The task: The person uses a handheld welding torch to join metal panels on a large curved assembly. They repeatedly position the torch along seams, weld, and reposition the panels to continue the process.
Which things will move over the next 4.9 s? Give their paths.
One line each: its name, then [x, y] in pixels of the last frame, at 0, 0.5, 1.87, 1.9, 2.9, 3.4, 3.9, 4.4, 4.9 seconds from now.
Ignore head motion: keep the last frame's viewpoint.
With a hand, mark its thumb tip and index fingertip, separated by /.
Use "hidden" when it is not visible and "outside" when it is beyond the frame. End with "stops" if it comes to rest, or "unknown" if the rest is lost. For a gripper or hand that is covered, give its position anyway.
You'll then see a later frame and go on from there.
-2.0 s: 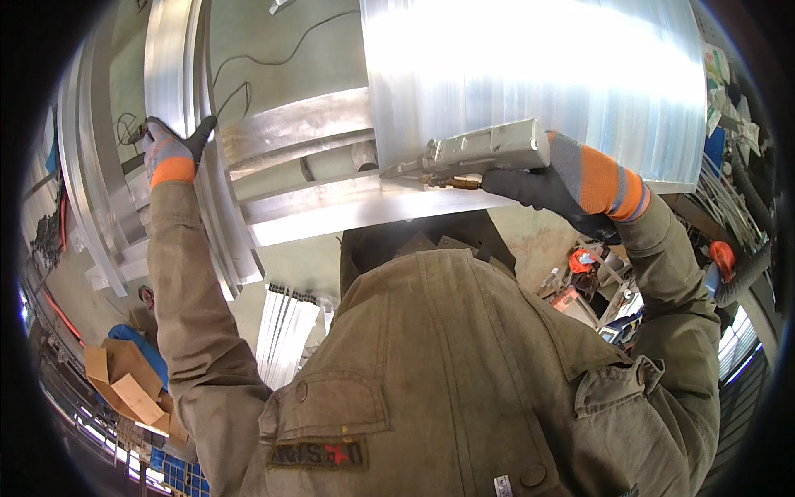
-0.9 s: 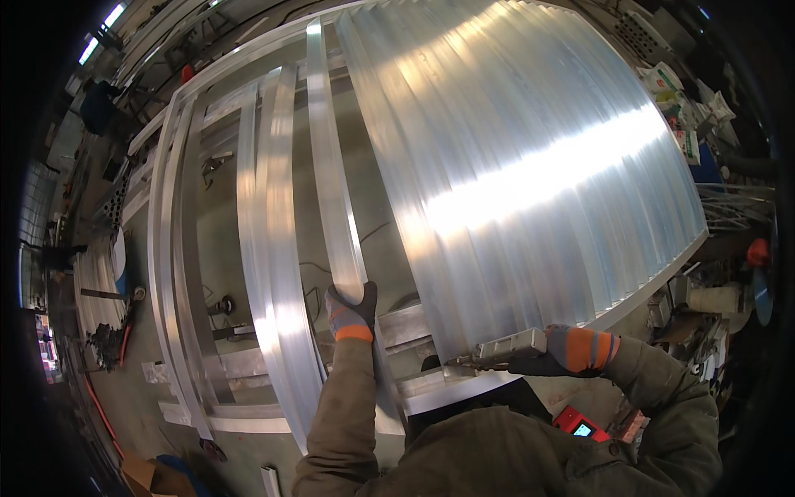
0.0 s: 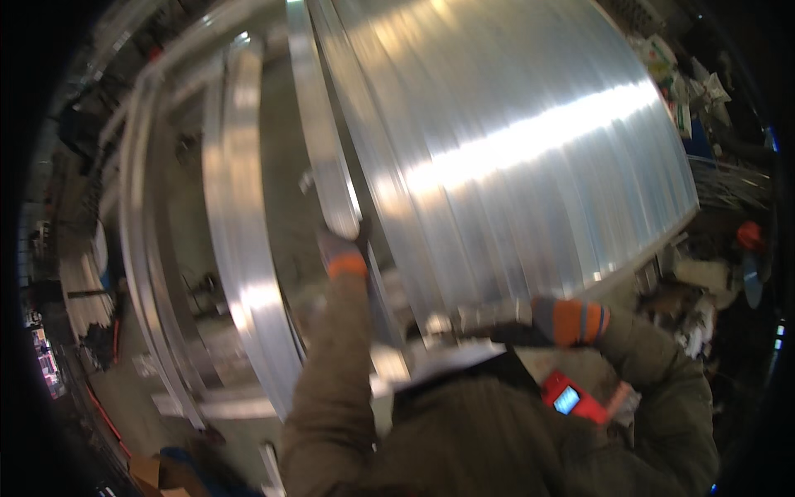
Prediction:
handheld welding torch: [491, 318] [494, 308] [467, 303] [464, 303] [435, 296] [419, 317] [410, 328] stops
long aluminum slat: [324, 149] [344, 183] [355, 196] [354, 197] [354, 197] [387, 261] [391, 270] stops
left hand: [368, 220]/[327, 216] [380, 213]/[322, 216] [383, 212]/[339, 217] [384, 211]/[338, 217] [379, 210]/[336, 210] [386, 206]/[342, 203] [383, 210]/[344, 203] [376, 202]/[340, 198] [381, 225]/[368, 228]
right hand: [515, 322]/[519, 306] [505, 332]/[494, 315] [480, 336]/[462, 315] [476, 336]/[458, 316] [445, 334]/[432, 321] [430, 336]/[436, 328] [417, 348]/[423, 343] [423, 348]/[429, 340] [417, 348]/[421, 346]

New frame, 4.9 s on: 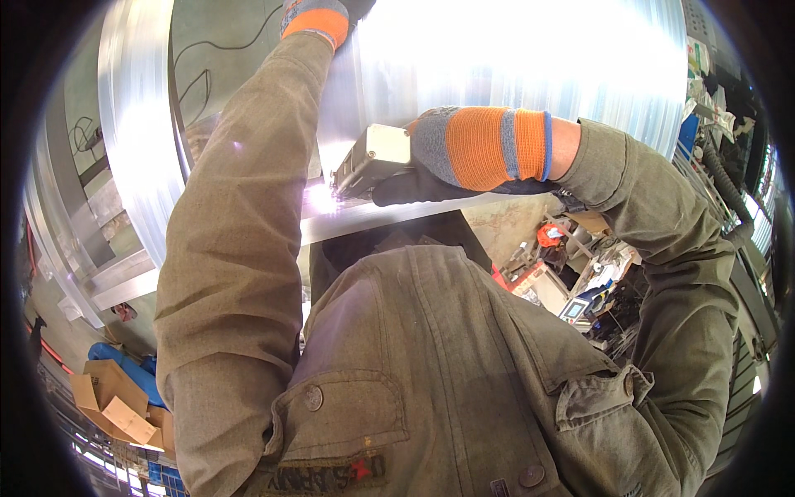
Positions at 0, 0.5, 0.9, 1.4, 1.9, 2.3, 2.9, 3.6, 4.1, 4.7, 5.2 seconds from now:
handheld welding torch: [373, 159] [381, 157] [387, 155] [396, 154] [403, 154] [408, 154] [416, 154] [444, 155] [451, 152] [439, 153] [433, 155]
long aluminum slat: [342, 75] [342, 74] [341, 73] hidden hidden hidden hidden outside stops
left hand: [340, 20]/[318, 24] outside outside unknown
right hand: [379, 188]/[379, 184] [387, 188]/[386, 181] [395, 188]/[392, 180] [403, 189]/[400, 178] [409, 190]/[404, 178] [417, 191]/[411, 176] [425, 189]/[420, 174] [483, 181]/[490, 170] [495, 186]/[485, 169] [494, 180]/[489, 173] [480, 178]/[474, 164]

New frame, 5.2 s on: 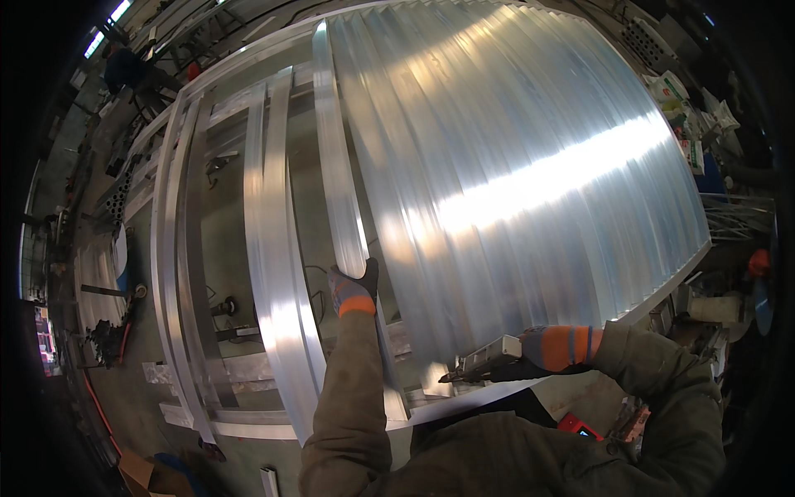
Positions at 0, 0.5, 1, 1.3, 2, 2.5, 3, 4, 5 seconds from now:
handheld welding torch: [489, 358] [493, 354] [491, 354] [493, 355] [476, 359] [438, 364] [424, 366] [412, 379] [411, 378]
long aluminum slat: [339, 193] [347, 213] [360, 240] [362, 242] [367, 248] [369, 251] [369, 253] [388, 298] [389, 300]
left hand: [373, 259]/[344, 267] [374, 259]/[331, 261] [384, 253]/[337, 260] [384, 256]/[345, 260] [390, 250]/[346, 257] stops
right hand: [524, 364]/[519, 355] [531, 366]/[527, 351] [505, 382]/[492, 364] [507, 379]/[496, 366] [494, 382]/[478, 375] [446, 387]/[446, 378] [430, 386]/[444, 380] [429, 395]/[434, 386] [420, 394]/[432, 390]

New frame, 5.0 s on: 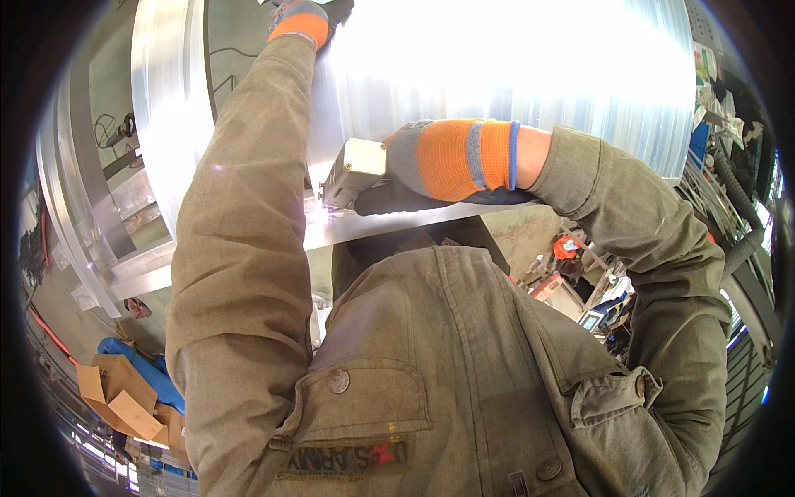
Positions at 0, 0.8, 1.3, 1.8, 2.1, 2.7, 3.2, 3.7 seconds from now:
handheld welding torch: [353, 171] [365, 170] [374, 169] [382, 168] [387, 168] [408, 172] [422, 158] [418, 163]
long aluminum slat: [325, 62] [326, 59] [324, 58] [323, 57] [318, 37] outside outside outside
right hand: [367, 199]/[381, 194] [376, 200]/[371, 191] [381, 197]/[378, 190] [387, 204]/[376, 191] [393, 199]/[386, 188] [438, 192]/[439, 181] [476, 184]/[473, 169] [474, 189]/[464, 175]

